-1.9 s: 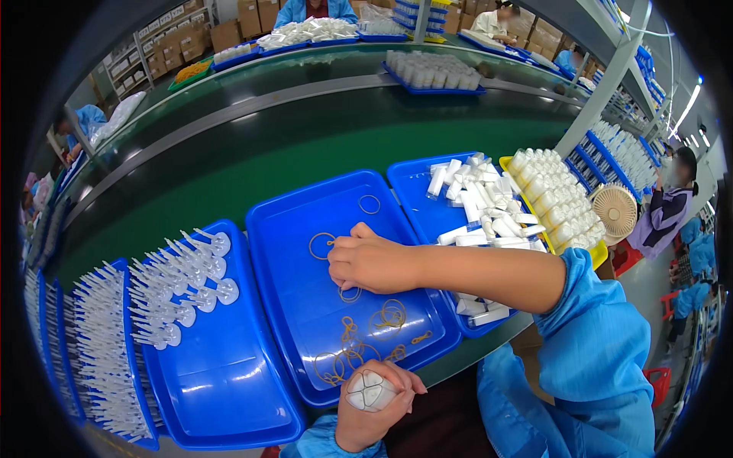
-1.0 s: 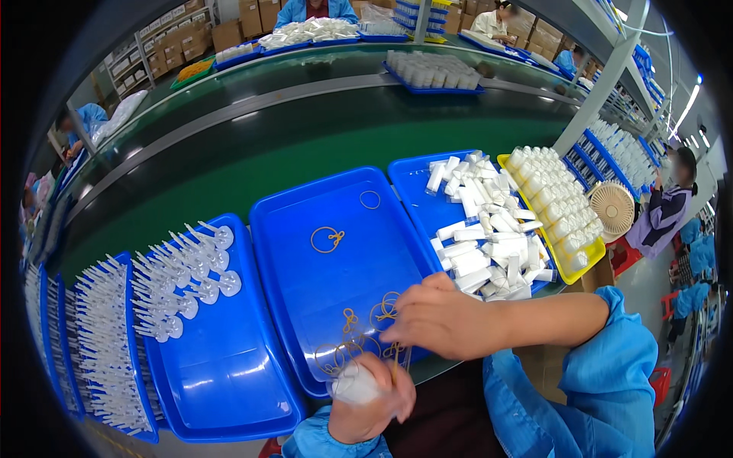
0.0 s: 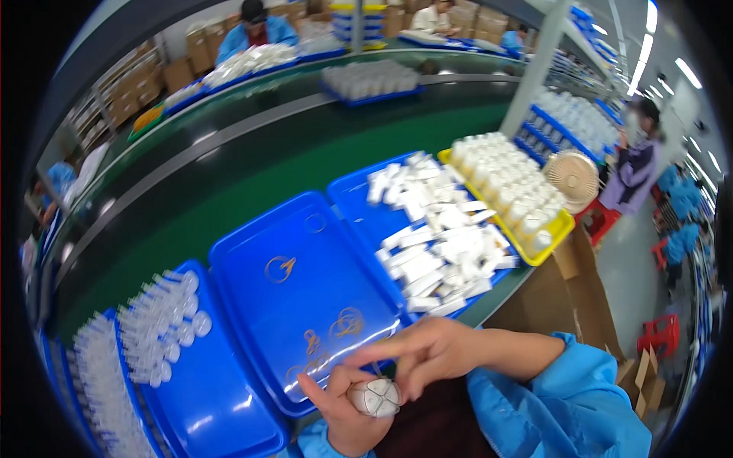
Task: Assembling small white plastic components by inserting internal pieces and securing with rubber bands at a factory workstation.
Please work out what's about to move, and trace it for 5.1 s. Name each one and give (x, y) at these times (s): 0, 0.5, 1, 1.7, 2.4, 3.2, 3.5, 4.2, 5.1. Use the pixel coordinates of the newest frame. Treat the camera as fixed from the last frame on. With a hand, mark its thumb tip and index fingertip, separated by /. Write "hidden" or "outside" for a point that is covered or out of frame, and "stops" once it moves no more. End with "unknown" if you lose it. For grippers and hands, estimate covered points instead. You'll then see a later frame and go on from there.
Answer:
white four-segment plastic assembly: (376, 397) (410, 387) (560, 228) (548, 230) stops
round plastic base with prongs: hidden hidden hidden (165, 386) (400, 378) (402, 373) (411, 384) (393, 378) (412, 375)
white plastic segment: hidden hidden hidden hidden (420, 297) (427, 307) (440, 332) (405, 348) (432, 347)
white plastic segment: hidden hidden hidden hidden (413, 233) (413, 233) (413, 233) (411, 233) (415, 290)
left hand: (387, 385)/(308, 361) (369, 438)/(341, 385) (182, 389)/(163, 367) (170, 388)/(161, 384) (402, 386)/(397, 372) (402, 377)/(403, 371) (413, 388)/(413, 385) (393, 382)/(380, 371) (410, 378)/(413, 373)
right hand: (403, 382)/(359, 354) (428, 391)/(420, 369) (557, 228)/(565, 219) (438, 245)/(429, 233) (420, 276)/(407, 277) (421, 294)/(414, 289) (432, 328)/(432, 319) (405, 254)/(399, 232) (393, 280)/(384, 277)

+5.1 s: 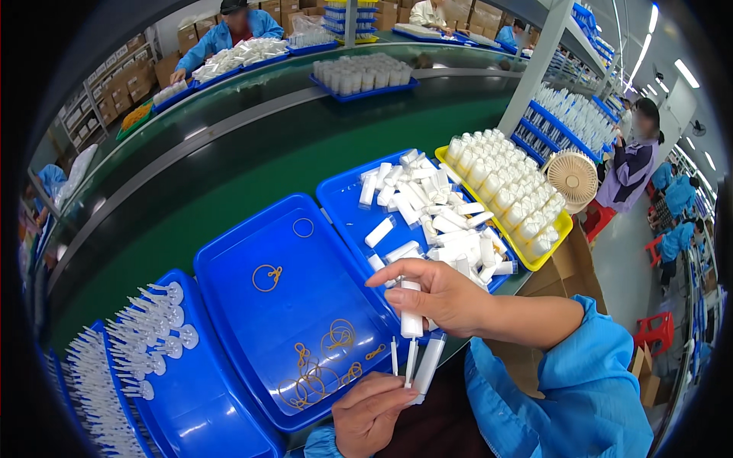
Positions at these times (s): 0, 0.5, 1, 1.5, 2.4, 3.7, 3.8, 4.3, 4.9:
round plastic base with prongs: (408, 393) (400, 389) (396, 399) (375, 384) (367, 385) (394, 402) (394, 401) (391, 398) (385, 395)
white plastic segment: (428, 364) (418, 366) (418, 379) (395, 353) (397, 367) (410, 371) (409, 370) (403, 368) (405, 377)
white plastic segment: (411, 309) (416, 322) (408, 366) (378, 348) (381, 358) (396, 375) (393, 373) hidden hidden
white plastic segment: (379, 232) (379, 232) (379, 232) (374, 238) (408, 321) (407, 299) (402, 309) (395, 329) (386, 365)
left hand: (405, 395)/(409, 391) (397, 394)/(402, 389) (396, 400)/(382, 392) (380, 384)/(359, 376) (372, 389)/(356, 370) (401, 406)/(392, 397) (398, 404)/(395, 395) (395, 401)/(397, 395) (397, 395)/(371, 379)
right hand: (386, 295)/(376, 290) (407, 316)/(409, 308) (401, 362)/(403, 353) (376, 255)/(367, 244) (399, 350)/(389, 340) (399, 289)/(400, 280) (392, 296)/(386, 287) (391, 332)/(395, 317) (377, 369)/(383, 353)

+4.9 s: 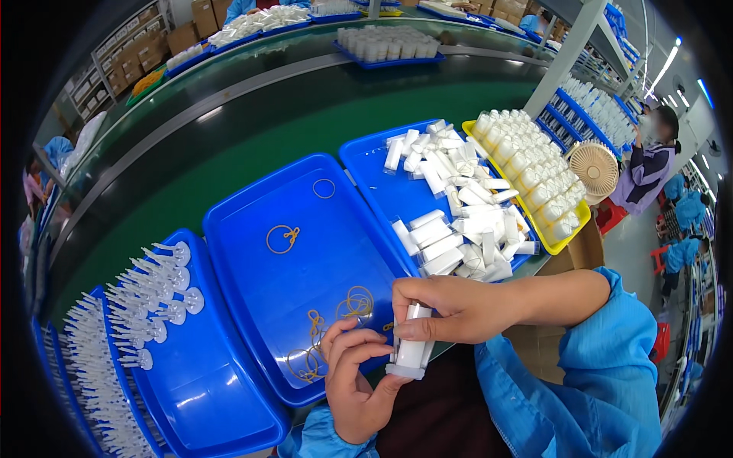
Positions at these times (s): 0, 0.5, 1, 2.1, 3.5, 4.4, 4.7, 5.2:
round plastic base with prongs: (405, 370) (365, 362) (367, 358) (385, 367) (416, 383) (407, 381) (405, 380) (393, 378)
white plastic segment: (427, 352) (397, 350) (395, 345) (386, 330) (426, 349) (424, 352) (422, 352) (410, 352)
white plastic segment: hidden hidden hidden (372, 329) (394, 349) (387, 349) (385, 349) (374, 348)
white plastic segment: (413, 337) (372, 329) (368, 325) (352, 339) hidden hidden hidden hidden
white plastic segment: (394, 155) (394, 155) (394, 155) (383, 168) (401, 318) (407, 350) (403, 349) (389, 347)
left hand: (418, 370)/(391, 352) (352, 360)/(350, 340) (360, 366)/(351, 336) (391, 373)/(383, 369) (418, 390)/(417, 386) (415, 381)/(396, 370) (413, 377)/(342, 346) (403, 378)/(283, 348)
right hand: (401, 341)/(406, 324) (403, 330)/(377, 305) (406, 334)/(396, 324) (382, 184)/(377, 172) (399, 312)/(374, 295) (402, 340)/(377, 323) (400, 343)/(376, 326) (389, 342)/(363, 325)

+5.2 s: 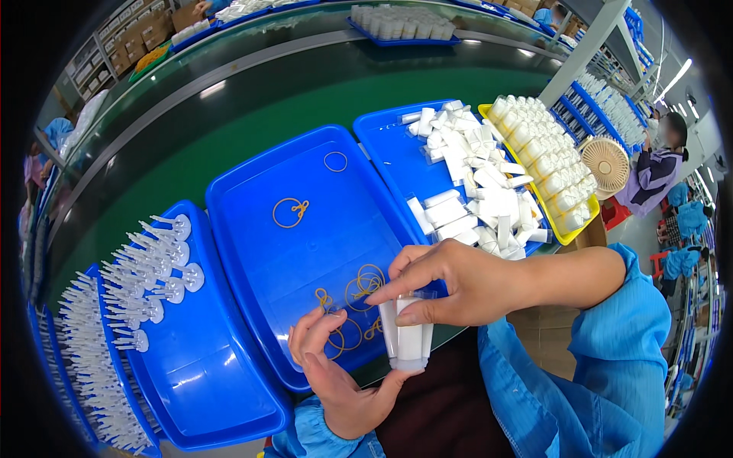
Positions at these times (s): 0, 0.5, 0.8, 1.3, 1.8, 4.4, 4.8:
round plastic base with prongs: (409, 363) (403, 417) (351, 424) (283, 425) (335, 428) hidden hidden
white plastic segment: (409, 330) (394, 387) (381, 419) (296, 411) (348, 417) hidden hidden
round plastic base with prongs: hidden hidden hidden hidden hidden (241, 388) (410, 358)
white plastic segment: hidden hidden hidden hidden hidden (428, 211) (463, 222)
left hand: (415, 363)/(294, 329) (422, 410)/(325, 315) (420, 436)/(437, 382) (347, 396)/(323, 390) (397, 434)/(381, 414) (232, 391)/(221, 386) (410, 371)/(400, 353)
right hand: (405, 324)/(378, 305) (417, 387)/(379, 375) (410, 430)/(381, 424) (320, 328)/(316, 320) (398, 318)/(385, 306) (445, 220)/(433, 202) (456, 233)/(442, 220)

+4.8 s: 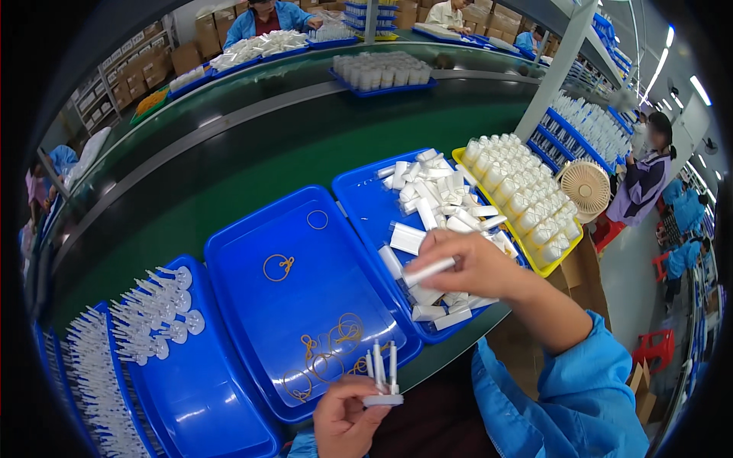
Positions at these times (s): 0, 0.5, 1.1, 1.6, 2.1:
round plastic base with prongs: (384, 394) (408, 392) (409, 393) (394, 378) (386, 390)
white plastic segment: (429, 271) (437, 318) (433, 354) (417, 356) (409, 366)
left hand: (384, 405)/(373, 389) (410, 398)/(411, 392) (412, 392)/(395, 369) (399, 381)/(389, 363) (391, 401)/(383, 375)
right hand: (424, 281)/(409, 271) (433, 315)/(411, 294) (427, 361)/(429, 345) (412, 360)/(415, 347) (408, 281)/(406, 259)

